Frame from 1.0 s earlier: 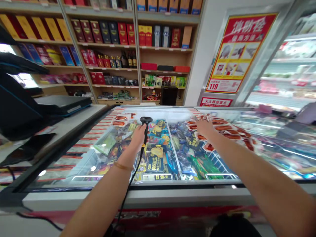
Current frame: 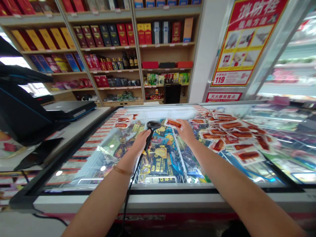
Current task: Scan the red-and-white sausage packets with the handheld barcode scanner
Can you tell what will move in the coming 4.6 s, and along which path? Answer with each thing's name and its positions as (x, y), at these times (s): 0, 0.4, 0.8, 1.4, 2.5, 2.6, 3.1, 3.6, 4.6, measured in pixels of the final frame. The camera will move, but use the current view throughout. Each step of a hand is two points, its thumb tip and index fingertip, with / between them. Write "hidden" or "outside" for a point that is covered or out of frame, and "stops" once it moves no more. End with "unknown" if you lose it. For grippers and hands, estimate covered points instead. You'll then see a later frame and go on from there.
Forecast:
black handheld barcode scanner: (151, 132) (155, 133) (157, 133) (133, 128) (147, 127) (152, 129) (151, 132) (151, 132) (158, 132)
red-and-white sausage packet: (174, 123) (172, 122) (173, 123) (159, 120) hidden hidden hidden hidden hidden
red-and-white sausage packet: (198, 121) (198, 121) (198, 121) (198, 121) hidden hidden hidden (173, 131) (173, 121)
left hand: (153, 129)/(152, 135) (157, 133)/(155, 136) (158, 134)/(157, 137) (132, 123)/(135, 128) (145, 123)/(148, 128) (151, 125)/(153, 130) (151, 129)/(152, 134) (151, 129)/(152, 133) (158, 132)/(158, 135)
right hand: (178, 127)/(176, 121) (176, 127)/(173, 120) (175, 127)/(173, 120) (162, 123)/(162, 120) (184, 123)/(181, 119) (194, 122)/(191, 119) (177, 125)/(176, 124) (175, 131)/(170, 126) (176, 124)/(174, 118)

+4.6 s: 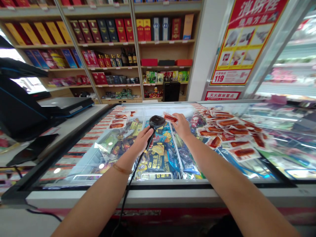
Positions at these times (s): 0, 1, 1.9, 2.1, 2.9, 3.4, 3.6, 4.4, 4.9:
black handheld barcode scanner: (154, 128) (98, 122) (140, 121) (149, 124) (153, 130) (158, 130) (160, 130) (129, 119) (101, 123)
red-and-white sausage packet: (170, 118) (128, 116) hidden hidden hidden hidden hidden hidden hidden
red-and-white sausage packet: (208, 134) hidden hidden (205, 133) (174, 127) (176, 120) (176, 119) (155, 114) (126, 112)
left hand: (154, 129)/(154, 132) (96, 115)/(100, 119) (138, 117)/(142, 121) (148, 120)/(150, 124) (155, 126)/(153, 131) (160, 129)/(158, 132) (161, 130)/(160, 133) (129, 115)/(131, 121) (100, 119)/(104, 123)
right hand: (173, 121)/(171, 115) (134, 118)/(130, 112) (187, 129)/(184, 126) (203, 131)/(204, 131) (175, 130)/(178, 127) (178, 123)/(177, 117) (178, 123)/(177, 116) (158, 117)/(157, 111) (128, 113)/(127, 111)

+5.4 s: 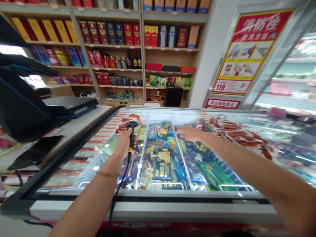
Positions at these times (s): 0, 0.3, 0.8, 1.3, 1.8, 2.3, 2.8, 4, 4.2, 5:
black handheld barcode scanner: (132, 132) (150, 128) (154, 134) (165, 136) (170, 139) (169, 138) (118, 125) (159, 130) (161, 134) (161, 137)
red-and-white sausage packet: (225, 152) (225, 152) (181, 135) (183, 129) (184, 128) (183, 128) (160, 121) hidden hidden hidden
red-and-white sausage packet: hidden hidden hidden (220, 143) (220, 143) (220, 143) (220, 143) (216, 143) (216, 143) (179, 134)
left hand: (132, 127)/(134, 131) (151, 124)/(151, 129) (156, 130)/(155, 136) (167, 136)/(164, 139) (171, 141)/(169, 143) (171, 140)/(168, 144) (118, 121)/(121, 126) (159, 127)/(159, 132) (164, 133)/(162, 137) (164, 134)/(161, 139)
right hand: (181, 135)/(175, 134) (221, 144)/(215, 143) (182, 138)/(183, 134) (183, 132)/(181, 126) (185, 132)/(182, 126) (185, 133)/(181, 126) (163, 126)/(160, 122) (211, 140)/(202, 136) (218, 142)/(214, 144) (181, 136)/(181, 130)

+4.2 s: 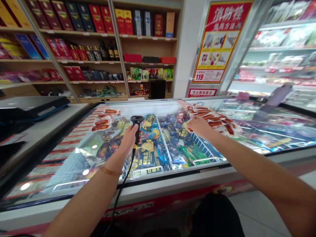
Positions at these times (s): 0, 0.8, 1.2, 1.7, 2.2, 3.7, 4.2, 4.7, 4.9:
black handheld barcode scanner: (137, 126) (137, 129) (141, 128) (145, 128) (136, 130) (139, 122) (139, 125) stops
red-and-white sausage packet: (190, 128) (158, 125) (159, 119) (159, 117) (156, 121) hidden hidden hidden hidden
left hand: (139, 125)/(139, 129) (139, 126)/(138, 131) (143, 128)/(142, 132) (145, 131)/(145, 132) (139, 126)/(137, 131) (141, 117)/(141, 122) (141, 124)/(141, 127) stops
right hand: (192, 127)/(189, 129) (160, 126)/(160, 120) (163, 123)/(161, 118) (164, 121)/(161, 116) (160, 123)/(158, 119) unknown

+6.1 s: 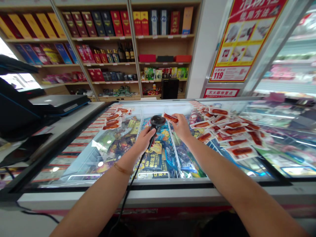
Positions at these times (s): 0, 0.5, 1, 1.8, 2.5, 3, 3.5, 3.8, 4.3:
black handheld barcode scanner: (156, 127) (155, 128) (155, 127) (145, 124) (67, 132) (124, 124) (153, 129) (149, 130) (154, 132)
red-and-white sausage packet: (171, 118) (169, 118) (171, 118) (168, 119) (112, 123) hidden hidden hidden hidden
red-and-white sausage packet: (204, 138) (204, 138) (204, 138) (204, 138) (204, 138) (200, 137) (197, 136) (167, 127) (175, 121)
left hand: (157, 128)/(155, 132) (157, 128)/(155, 132) (156, 127)/(155, 131) (147, 120)/(146, 127) (64, 127)/(70, 133) (124, 119)/(126, 126) (155, 129)/(154, 133) (151, 128)/(150, 133) (155, 133)/(155, 136)
right hand: (172, 121)/(171, 117) (171, 121)/(170, 117) (172, 121)/(171, 116) (170, 122)/(168, 118) (114, 124)/(112, 120) (160, 121)/(156, 119) (196, 137)/(195, 133) (166, 129)/(168, 126) (174, 123)/(175, 119)

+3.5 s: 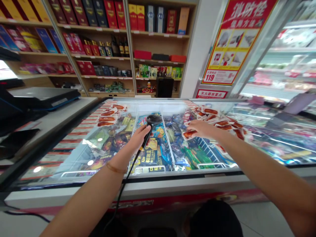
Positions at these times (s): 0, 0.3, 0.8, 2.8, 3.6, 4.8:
black handheld barcode scanner: (151, 126) (147, 126) (153, 128) (74, 127) (150, 125) (155, 128)
red-and-white sausage packet: (190, 133) (163, 124) (171, 119) (106, 124) stops
red-and-white sausage packet: (194, 123) (194, 123) (194, 123) (194, 123) (190, 119) (174, 117)
left hand: (153, 126)/(152, 130) (149, 124)/(148, 129) (153, 129)/(153, 132) (73, 122)/(79, 129) (153, 123)/(152, 128) (158, 129)/(155, 133)
right hand: (189, 133)/(189, 130) (161, 126)/(164, 124) (170, 121)/(171, 117) unknown

